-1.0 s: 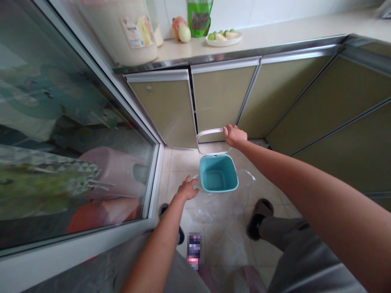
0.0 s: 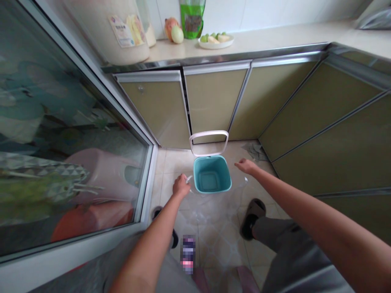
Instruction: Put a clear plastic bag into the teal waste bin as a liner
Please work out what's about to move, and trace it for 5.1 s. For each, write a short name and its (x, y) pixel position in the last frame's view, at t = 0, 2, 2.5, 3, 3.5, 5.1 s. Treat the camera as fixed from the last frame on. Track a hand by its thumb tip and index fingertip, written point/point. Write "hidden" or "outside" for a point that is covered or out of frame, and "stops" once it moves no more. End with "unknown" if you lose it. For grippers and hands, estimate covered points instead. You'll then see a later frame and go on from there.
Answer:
clear plastic bag: (218, 213) (232, 210) (220, 162) (218, 169) (219, 171) (230, 176)
left hand: (189, 183)/(187, 179) (174, 174)/(175, 179) (175, 161)/(176, 147) (174, 173)/(170, 152) (181, 185)/(176, 155) (188, 161)/(190, 159)
right hand: (234, 162)/(239, 166) (292, 190)/(281, 183) (279, 152)/(272, 149) unknown

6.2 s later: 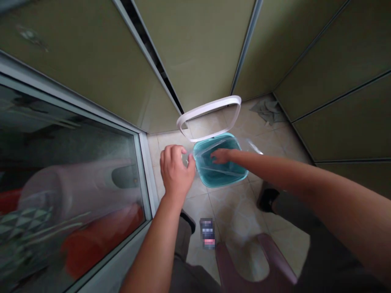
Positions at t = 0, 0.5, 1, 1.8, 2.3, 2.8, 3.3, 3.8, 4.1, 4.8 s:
white hinged rim of the teal bin: (209, 119) (209, 119) (209, 119) (209, 119) (209, 119) (209, 119) (209, 119) (209, 119) (209, 119) (215, 132)
left hand: (190, 157)/(188, 154) (201, 177)/(200, 169) (196, 183)/(197, 179) (197, 190)/(200, 192) (196, 177)/(194, 179) (195, 168)/(194, 164) (189, 154)/(190, 156) (190, 148)/(192, 150) (193, 149)/(195, 150) (184, 142)/(185, 143)
right hand: (215, 163)/(213, 160) (257, 179)/(249, 171) (254, 180)/(249, 174) (255, 172)/(254, 172) (252, 162)/(246, 159) (240, 149)/(235, 139) (237, 139)/(236, 139) (232, 133)/(231, 134) (231, 135)/(230, 136) (240, 119)/(239, 123)

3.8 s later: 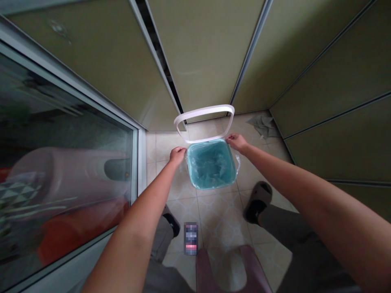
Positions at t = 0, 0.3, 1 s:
white hinged rim of the teal bin: (205, 125) (205, 125) (209, 135)
left hand: (186, 149)/(187, 151) (188, 150)/(190, 152) (180, 141)/(181, 142)
right hand: (226, 140)/(226, 141) (226, 142)/(224, 142) (233, 127)/(232, 131)

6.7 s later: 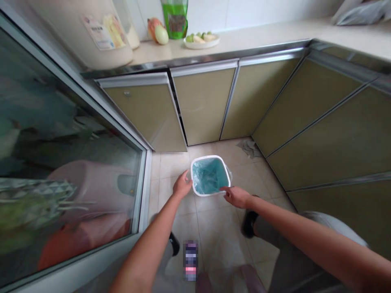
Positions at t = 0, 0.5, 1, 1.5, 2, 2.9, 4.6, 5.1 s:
white hinged rim of the teal bin: (210, 176) (210, 176) (210, 176) (210, 176) (210, 176) (211, 174) (205, 145) (205, 145)
left hand: (193, 182)/(189, 171) (196, 205)/(153, 147) (191, 138)/(170, 114) (195, 192)/(193, 193) (196, 197)/(199, 194) (194, 190)/(196, 186) (185, 179)/(183, 180) (190, 177)/(193, 183)
right hand: (226, 196)/(220, 190) (283, 164)/(291, 116) (235, 147)/(245, 116) (230, 186)/(226, 183) (227, 192)/(224, 191) (228, 187)/(225, 186) (230, 136)/(227, 139) (231, 171)/(227, 176)

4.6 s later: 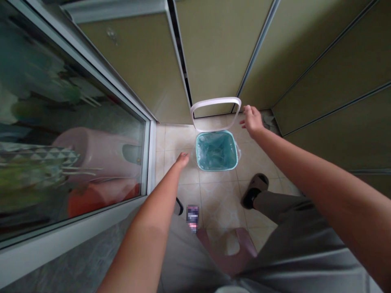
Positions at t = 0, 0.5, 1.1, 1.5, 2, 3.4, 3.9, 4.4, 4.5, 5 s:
clear plastic bag: (217, 151) (216, 152) (217, 155) (223, 184) hidden (214, 190) (216, 198) (219, 199) stops
white hinged rim of the teal bin: (216, 115) (216, 115) (216, 115) (216, 115) (216, 115) (216, 115) (216, 115) (214, 117) (215, 117) (216, 154)
left hand: (189, 153)/(187, 154) (195, 151)/(197, 157) (188, 148)/(186, 153) (178, 161)/(177, 163) (112, 288)/(134, 247) (197, 176)/(193, 174) (190, 158)/(186, 157) (203, 166)/(205, 162) (203, 169)/(204, 165) (198, 168)/(199, 166)
right hand: (246, 106)/(242, 110) (239, 148)/(234, 153) (246, 143)/(248, 147) (263, 149)/(264, 154) outside (243, 171)/(241, 170) (248, 157)/(249, 154) (238, 110)/(239, 96) (238, 109)/(236, 100) (243, 172)/(238, 168)

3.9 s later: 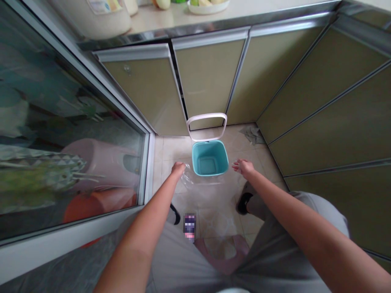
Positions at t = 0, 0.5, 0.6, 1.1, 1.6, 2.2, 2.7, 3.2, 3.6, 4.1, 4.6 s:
white hinged rim of the teal bin: (207, 128) (207, 128) (207, 128) (210, 159) stops
left hand: (187, 165)/(183, 164) (199, 170)/(200, 167) (199, 173)/(200, 170) (194, 172)/(194, 171) (200, 184)/(199, 185) (194, 154)/(183, 164) (165, 79)/(185, 112) (179, 103)/(181, 120) (188, 174)/(187, 175) (189, 174)/(188, 169) (188, 174)/(189, 176)
right hand: (237, 162)/(238, 160) (226, 123)/(226, 112) (225, 122)/(223, 115) (233, 175)/(229, 171) (233, 185)/(238, 190) (243, 140)/(253, 154) (296, 82)/(260, 119) (251, 109)/(243, 131) (224, 174)/(221, 171) (224, 175)/(222, 175) (224, 174)/(223, 175)

